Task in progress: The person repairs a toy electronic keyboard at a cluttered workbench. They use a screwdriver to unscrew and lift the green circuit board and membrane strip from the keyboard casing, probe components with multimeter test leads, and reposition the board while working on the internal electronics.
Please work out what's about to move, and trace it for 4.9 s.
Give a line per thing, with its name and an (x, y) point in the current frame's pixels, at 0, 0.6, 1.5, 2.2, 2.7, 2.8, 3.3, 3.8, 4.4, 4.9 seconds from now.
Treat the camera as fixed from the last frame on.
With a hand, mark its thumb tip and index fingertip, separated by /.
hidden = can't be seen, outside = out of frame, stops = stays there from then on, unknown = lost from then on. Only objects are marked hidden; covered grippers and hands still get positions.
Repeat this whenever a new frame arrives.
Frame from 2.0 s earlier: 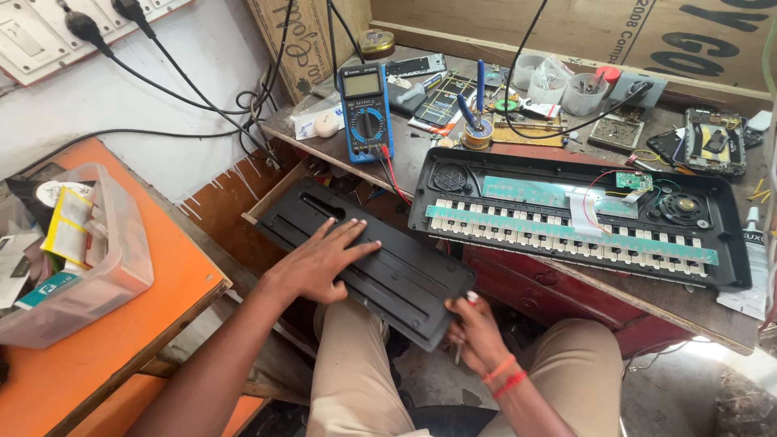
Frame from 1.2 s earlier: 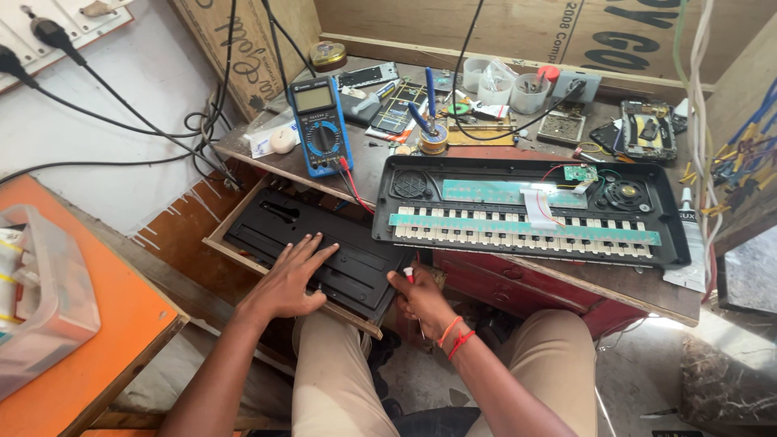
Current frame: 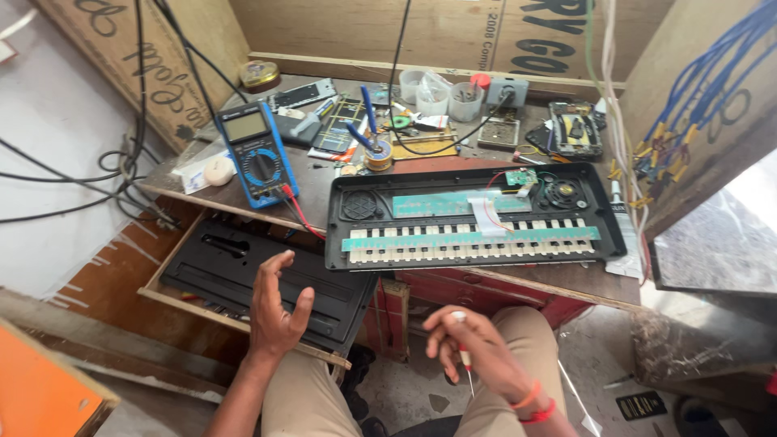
red and white screwdriver: (464, 351) (614, 296) (566, 187) (561, 190) (554, 188) (553, 188) (556, 187) (554, 190) stops
left hand: (309, 287)/(289, 253) (361, 263)/(323, 229) (508, 272)/(493, 210) stops
right hand: (451, 317)/(432, 331) (670, 282)/(632, 283) (573, 174)/(599, 158) (569, 178)/(593, 170) (547, 186)/(575, 170) (546, 184)/(574, 167) (549, 182)/(580, 164) (558, 181)/(584, 167) (563, 183)/(585, 171) (564, 182)/(582, 174)

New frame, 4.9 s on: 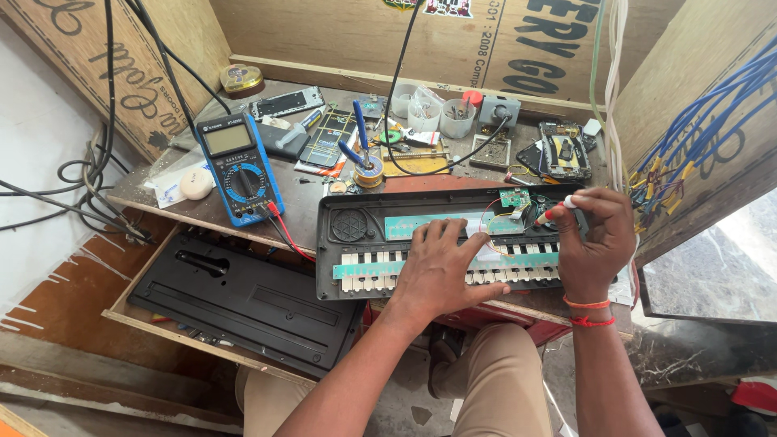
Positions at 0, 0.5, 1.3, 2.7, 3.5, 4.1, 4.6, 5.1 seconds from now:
left hand: (504, 294)/(485, 234) (505, 294)/(485, 234) (501, 291)/(482, 234) (496, 294)/(477, 236) (500, 294)/(478, 237) (500, 294)/(479, 234) (512, 228)/(520, 224) (511, 227)/(515, 227)
right hand: (557, 207)/(575, 199) (561, 206)/(576, 201) (555, 207)/(573, 195) (541, 206)/(566, 190) (546, 208)/(568, 194) (554, 208)/(574, 193) stops

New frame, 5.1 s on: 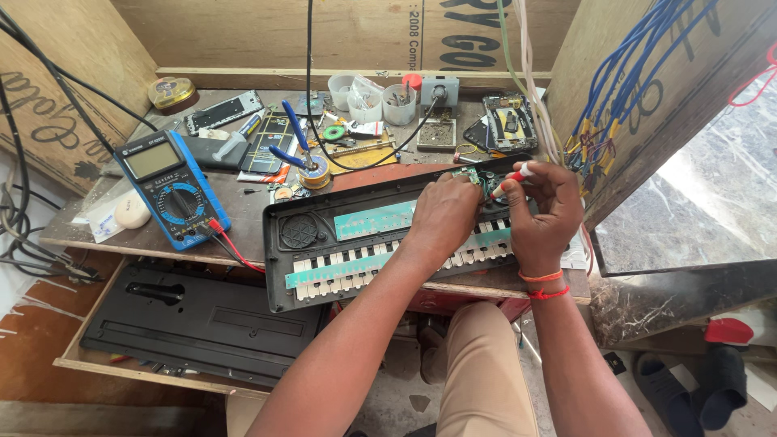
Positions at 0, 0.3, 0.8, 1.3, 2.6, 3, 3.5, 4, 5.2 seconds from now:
red and white screwdriver: (501, 189) (512, 185) (513, 183) (474, 186) (458, 184) (461, 182) (471, 178) (469, 177) (469, 184)
left hand: (469, 206)/(474, 204) (466, 207)/(472, 201) (412, 177)/(407, 180) (407, 212)/(413, 204) (412, 216)/(419, 209) stops
right hand: (508, 182)/(532, 165) (522, 179)/(550, 165) (524, 176)/(554, 162) (480, 178)/(500, 159) (450, 179)/(471, 159) (465, 165)/(475, 149) (470, 162)/(490, 144) (462, 160)/(484, 144) (469, 167)/(488, 154)

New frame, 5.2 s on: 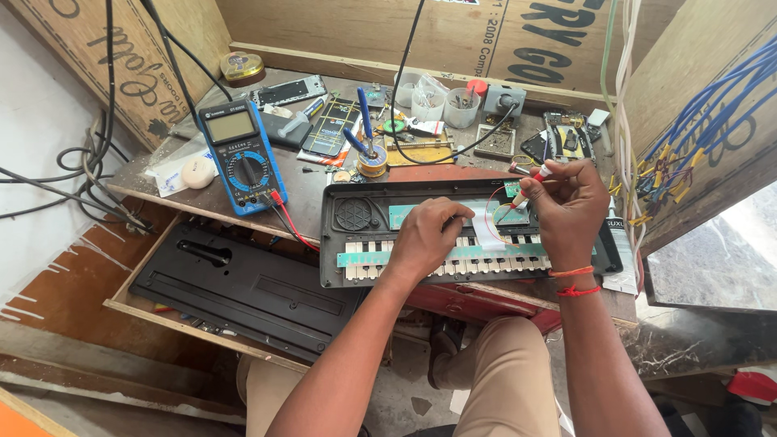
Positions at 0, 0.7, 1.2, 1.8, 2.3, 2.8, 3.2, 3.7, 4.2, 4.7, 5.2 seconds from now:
red and white screwdriver: (521, 195) (497, 200) (519, 189) (495, 196) (504, 191) (502, 186) (504, 187) (496, 189) (517, 192) stops
right hand: (524, 179)/(546, 169) (481, 195)/(494, 173) (523, 170)/(537, 154) (482, 192)/(492, 171) (503, 171)/(509, 156) (489, 176)/(503, 153) (496, 176)/(503, 149) (480, 176)/(490, 155) (513, 178)/(539, 163) stops

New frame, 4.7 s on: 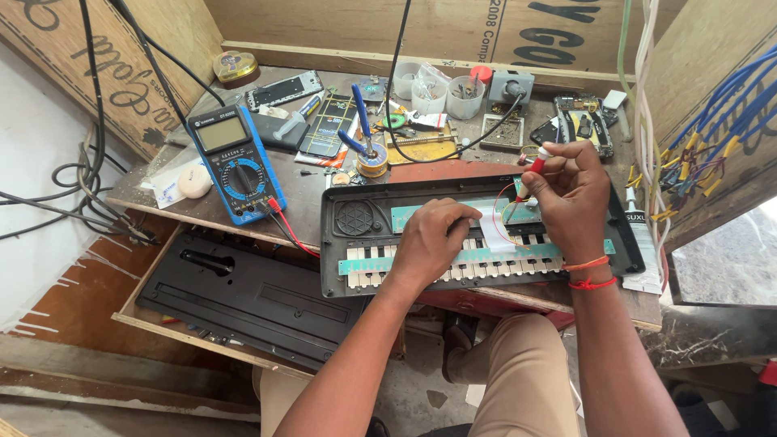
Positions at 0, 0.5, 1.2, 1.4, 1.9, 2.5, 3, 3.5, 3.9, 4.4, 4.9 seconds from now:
right hand: (526, 172)/(548, 150) (520, 174)/(549, 151) (525, 175)/(553, 153) (533, 175)/(557, 153) (537, 172)/(562, 158) (534, 172)/(556, 156) (532, 172)/(554, 154) (530, 170)/(551, 151) (525, 174)/(551, 153) (519, 179)/(544, 152) (514, 186)/(543, 162)

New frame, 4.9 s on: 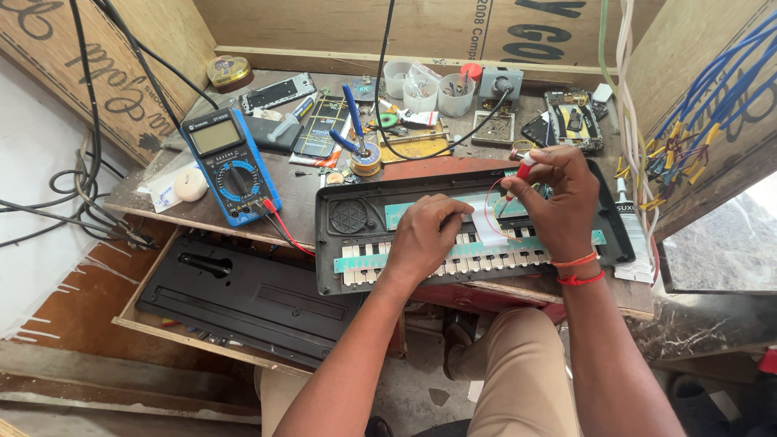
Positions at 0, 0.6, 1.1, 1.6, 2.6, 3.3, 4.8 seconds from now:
red and white screwdriver: (514, 187) (518, 186) (511, 188) (513, 190) (546, 176) (546, 178) (567, 164)
left hand: (459, 217)/(467, 211) (460, 217)/(467, 211) (459, 218)/(467, 211) (459, 217)/(467, 211) (494, 212)/(499, 208) (491, 216)/(496, 216) (284, 352)/(288, 345)
right hand: (507, 181)/(533, 156) (512, 177)/(537, 154) (501, 185)/(522, 161) (507, 184)/(525, 160) (549, 164)/(586, 154) (549, 164)/(584, 155) (568, 174)/(589, 152)

